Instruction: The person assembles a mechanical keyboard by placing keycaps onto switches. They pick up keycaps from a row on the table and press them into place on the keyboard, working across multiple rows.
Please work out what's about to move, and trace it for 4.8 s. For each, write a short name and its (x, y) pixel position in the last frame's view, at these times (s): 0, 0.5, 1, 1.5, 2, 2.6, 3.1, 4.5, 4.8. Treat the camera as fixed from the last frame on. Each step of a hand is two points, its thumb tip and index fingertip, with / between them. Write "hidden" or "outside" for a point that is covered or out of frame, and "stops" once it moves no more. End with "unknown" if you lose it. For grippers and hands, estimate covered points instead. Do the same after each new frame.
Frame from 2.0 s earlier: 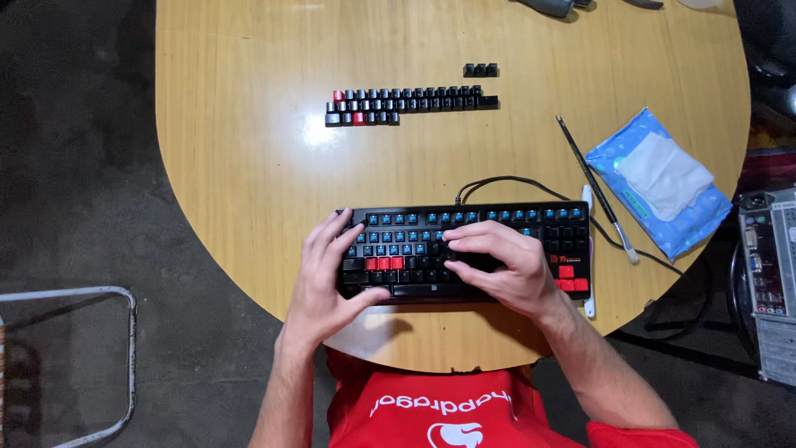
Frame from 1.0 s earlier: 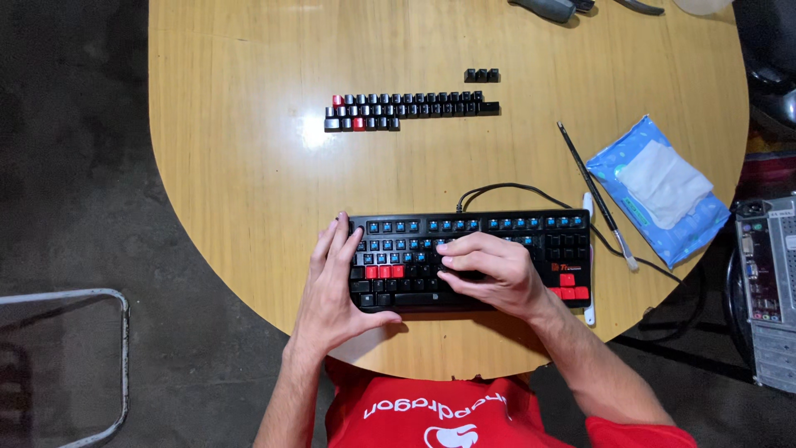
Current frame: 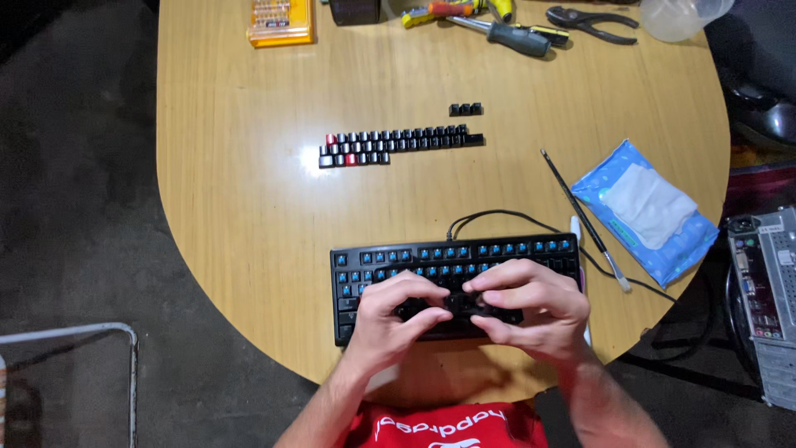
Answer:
black ring keycap puller: (474, 302) (441, 202) hidden hidden hidden hidden hidden (433, 207) (433, 207)
black keycap: (455, 302) (405, 221) (404, 189) (381, 183) (373, 184) (389, 194) (396, 191) (392, 155) (394, 154)
left hand: (450, 310)/(447, 295) (405, 233)/(399, 217) (400, 202)/(399, 185) (360, 195)/(362, 177) (369, 198)/(373, 191) (367, 204)/(382, 201) (377, 206)/(383, 201) (323, 173)/(314, 167) (323, 173)/(315, 167)
right hand: (471, 320)/(483, 301) (440, 215)/(441, 193) (409, 200)/(405, 183) (407, 183)/(405, 170) (383, 195)/(381, 181) (394, 205)/(395, 197) (406, 190)/(398, 179) (400, 164)/(405, 162) (400, 161)/(404, 159)

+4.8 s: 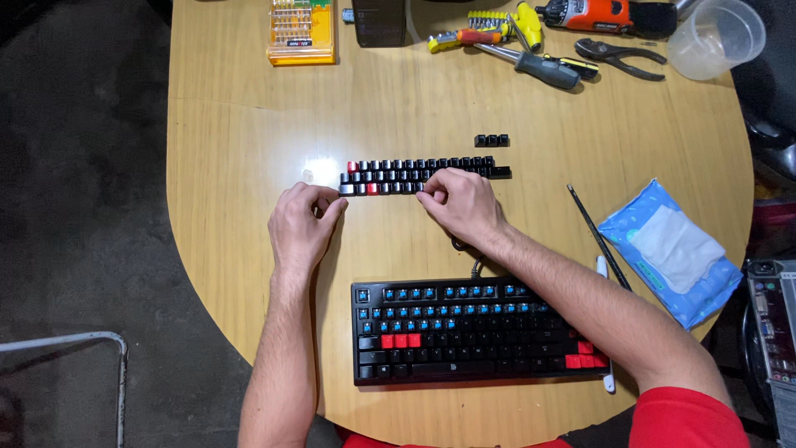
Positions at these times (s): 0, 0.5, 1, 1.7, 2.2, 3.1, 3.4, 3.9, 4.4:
black ring keycap puller: (458, 244) (458, 244) (458, 240) (494, 352) (481, 338) (476, 341) (505, 376) (513, 368) (511, 332)
black keycap: hidden hidden hidden hidden hidden hidden (495, 384) (500, 370) (452, 337)
left hand: (343, 205)/(336, 199) (343, 206)/(335, 202) (324, 204)/(320, 197) (494, 367)/(489, 360) (424, 362)/(401, 311) (417, 394)/(403, 302) (443, 383)/(419, 313) (502, 389)/(495, 355) (456, 349)/(447, 331)
right hand: (425, 195)/(428, 193) (428, 201)/(433, 197) (461, 251)/(454, 236) (493, 373)/(500, 341) (478, 348)/(482, 340) (476, 354)/(479, 349) (503, 403)/(517, 385) (507, 389)/(520, 371) (511, 352)/(518, 330)

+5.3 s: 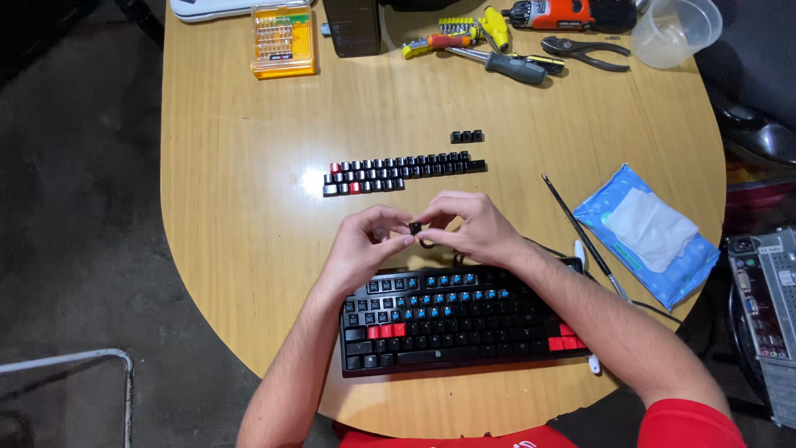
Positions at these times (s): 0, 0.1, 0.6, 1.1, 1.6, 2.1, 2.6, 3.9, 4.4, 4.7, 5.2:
black ring keycap puller: (432, 241) (432, 241) (432, 241) (432, 241) (432, 241) (432, 241) (428, 239) (475, 312) (468, 313) (479, 313) (470, 316)
black keycap: (415, 228) (419, 209) (416, 190) (410, 185) stops
left hand: (412, 244)/(413, 220) (398, 234)/(391, 202) (329, 210)/(327, 200) (329, 211)/(328, 201) (330, 212)/(328, 201) (329, 211)/(327, 202) (332, 212)/(331, 202) (396, 339)/(374, 279) (385, 329)/(371, 279) (382, 326)/(371, 281) (385, 323)/(372, 280)
right hand: (419, 235)/(417, 223) (423, 218)/(421, 204) (422, 199)/(424, 191) (416, 191)/(417, 188) (415, 191)/(415, 187) (417, 190)/(417, 187) (433, 247)/(431, 235) (475, 324)/(470, 315) (469, 322)/(468, 323) (482, 322)/(482, 323) (473, 325)/(472, 326)

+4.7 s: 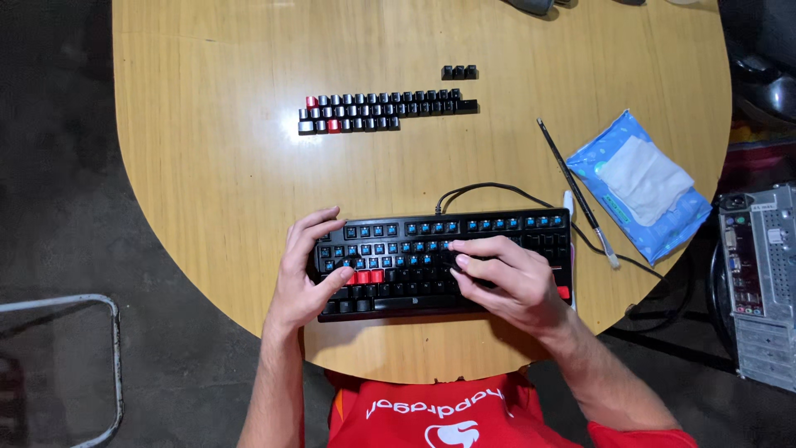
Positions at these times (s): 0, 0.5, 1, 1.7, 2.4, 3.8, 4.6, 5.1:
black ring keycap puller: (454, 259) (446, 262) (470, 266) (479, 277) (460, 228) (435, 130) (436, 127) (458, 180)
black keycap: hidden hidden (454, 268) (465, 277) (443, 227) (408, 122) stops
left hand: (354, 270)/(343, 223) (357, 267)/(345, 222) (353, 255)/(341, 211) (464, 286)/(463, 270) (440, 238)/(442, 216) (305, 146)/(308, 140) (307, 146)/(310, 141) (479, 246)/(469, 214)
right hand: (456, 268)/(456, 269) (448, 272)/(447, 272) (468, 283)/(472, 278) (471, 287)/(481, 276) (455, 237)/(450, 218) (414, 130)/(418, 125) (412, 125)/(418, 126) (506, 180)/(478, 211)

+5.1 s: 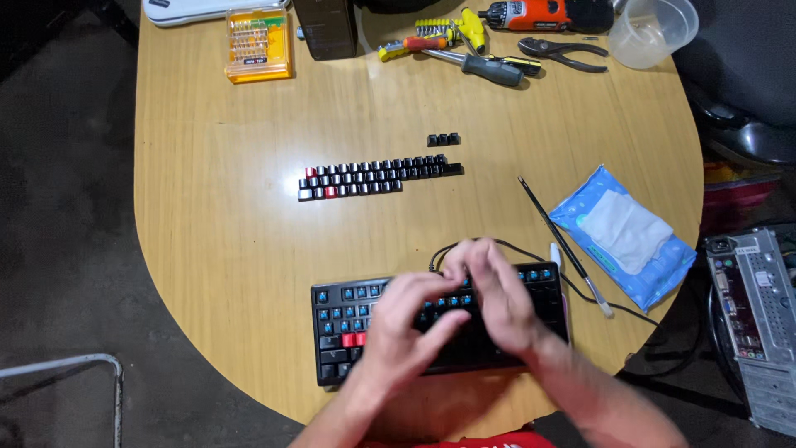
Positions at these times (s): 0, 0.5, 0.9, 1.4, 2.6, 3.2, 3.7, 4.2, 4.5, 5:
black ring keycap puller: (445, 248) (478, 332) (468, 321) (452, 326) (471, 338) (447, 228) (436, 234) stops
black keycap: hidden hidden hidden hidden (456, 336) (418, 288) (416, 257) (419, 212) (414, 197) (406, 190)
left hand: (465, 314)/(454, 284) (467, 342)/(463, 339) (437, 386)/(424, 287) (423, 388)/(421, 289) (460, 353)/(453, 329) (420, 299)/(416, 283) (414, 265)/(412, 246) (343, 251)/(325, 210) (293, 228)/(286, 214) (293, 230)/(287, 217)
right hand: (483, 255)/(463, 280) (472, 351)/(471, 315) (464, 331)/(465, 309) (452, 333)/(451, 329) (469, 353)/(471, 332) (447, 240)/(437, 216) (425, 265)/(420, 253) (426, 221)/(425, 211) (420, 205)/(423, 190) (412, 198)/(415, 195)

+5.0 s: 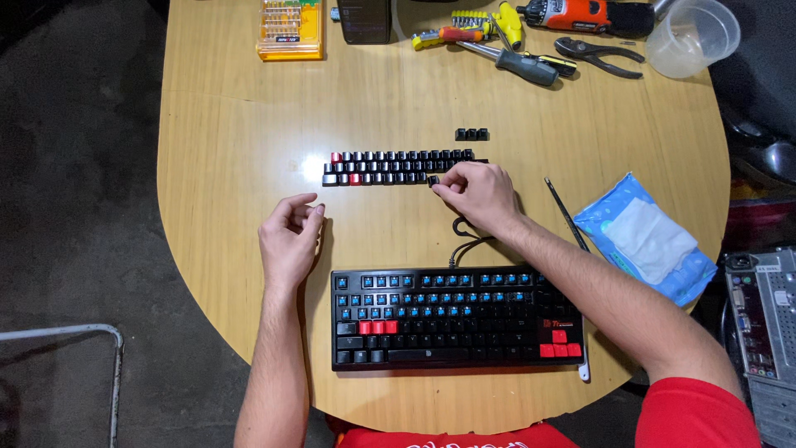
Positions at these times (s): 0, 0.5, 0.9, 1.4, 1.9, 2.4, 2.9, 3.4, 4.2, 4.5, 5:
black ring keycap puller: (464, 227) (464, 227) (464, 227) (462, 225) (492, 254) (528, 326) (520, 322) (498, 324) (496, 323) (501, 324) (539, 340)
left hand: (319, 212)/(315, 198) (320, 212)/(317, 198) (318, 212)/(315, 199) (318, 213)/(316, 199) (421, 269)/(414, 257) (519, 342)/(513, 336) (460, 347)/(452, 303) (460, 381)/(465, 292) (458, 381)/(458, 288) stops
right hand: (439, 189)/(443, 186) (438, 187)/(443, 185) (443, 204)/(449, 196) (463, 236)/(465, 220) (489, 264)/(479, 242) (525, 345)/(532, 319) (511, 329)/(516, 311) (491, 331)/(493, 325) (492, 330)/(493, 325) (496, 332)/(497, 326) (528, 355)/(538, 341)

